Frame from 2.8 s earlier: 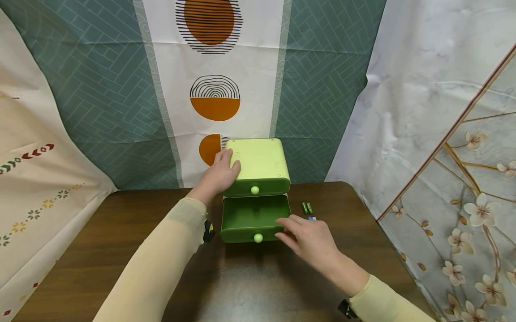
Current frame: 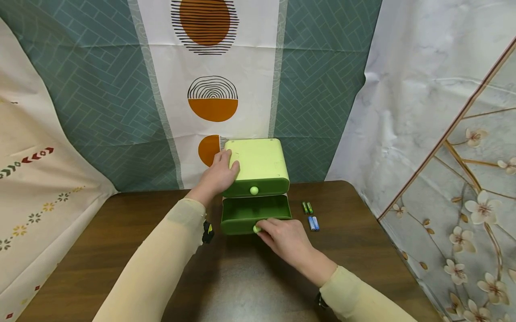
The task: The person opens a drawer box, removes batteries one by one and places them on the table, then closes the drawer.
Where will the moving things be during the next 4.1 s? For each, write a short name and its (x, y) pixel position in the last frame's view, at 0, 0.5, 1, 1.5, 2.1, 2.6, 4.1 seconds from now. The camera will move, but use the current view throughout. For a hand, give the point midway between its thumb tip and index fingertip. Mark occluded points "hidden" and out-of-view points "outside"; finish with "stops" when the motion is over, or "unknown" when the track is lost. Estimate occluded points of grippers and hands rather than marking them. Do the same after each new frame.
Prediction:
green drawer with round knob: (253, 218) (253, 214) (252, 210) (251, 207) (251, 203) stops
right hand: (254, 232) (255, 224) (255, 217) (255, 212) (254, 208) (254, 207) (256, 211)

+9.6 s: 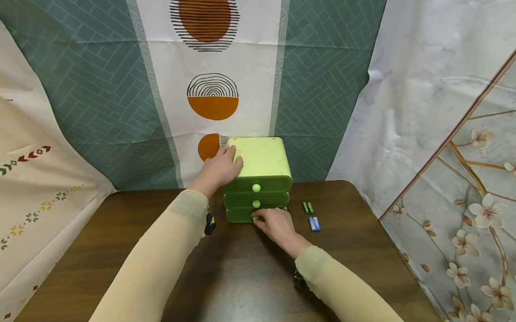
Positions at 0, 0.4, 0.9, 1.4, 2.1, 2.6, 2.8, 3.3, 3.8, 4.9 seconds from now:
green drawer with round knob: (249, 216) (249, 218) (251, 221) (251, 223) (254, 227) (255, 229) (255, 230) (256, 234) stops
right hand: (250, 220) (250, 223) (250, 227) (251, 230) (252, 238) (253, 244) (254, 246) (254, 251) (255, 256) (256, 257)

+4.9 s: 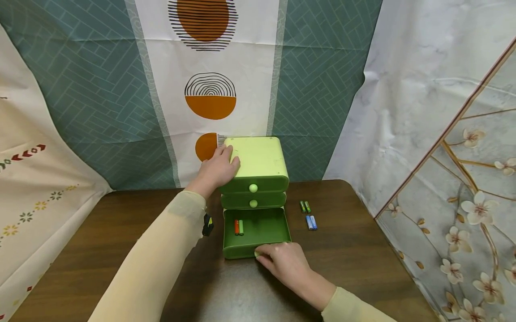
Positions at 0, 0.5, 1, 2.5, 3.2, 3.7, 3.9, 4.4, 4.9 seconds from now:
right hand: (254, 256) (256, 247) (256, 233) (241, 229) (239, 230) stops

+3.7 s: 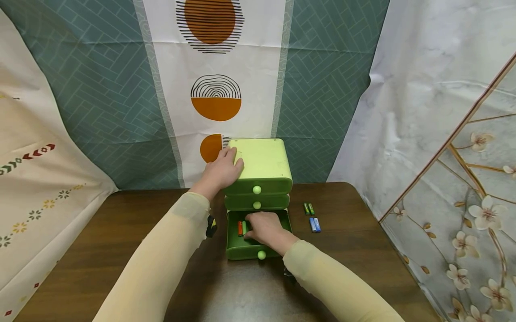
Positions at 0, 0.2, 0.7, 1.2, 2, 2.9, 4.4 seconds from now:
light green battery: (244, 228) (244, 228) (244, 228) (243, 228) (244, 229) (251, 225) (296, 230)
right hand: (244, 234) (243, 233) (242, 234) (242, 235) (245, 236) (247, 230) (294, 233)

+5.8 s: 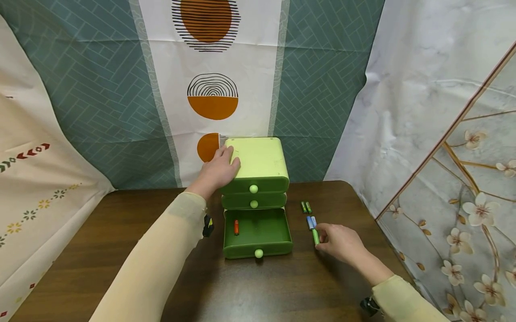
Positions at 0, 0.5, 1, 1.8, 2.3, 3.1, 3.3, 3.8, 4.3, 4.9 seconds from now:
right hand: (314, 239) (314, 242) (314, 245) (313, 243) (313, 243) (310, 234) (307, 230) (296, 227) (285, 224) (267, 223)

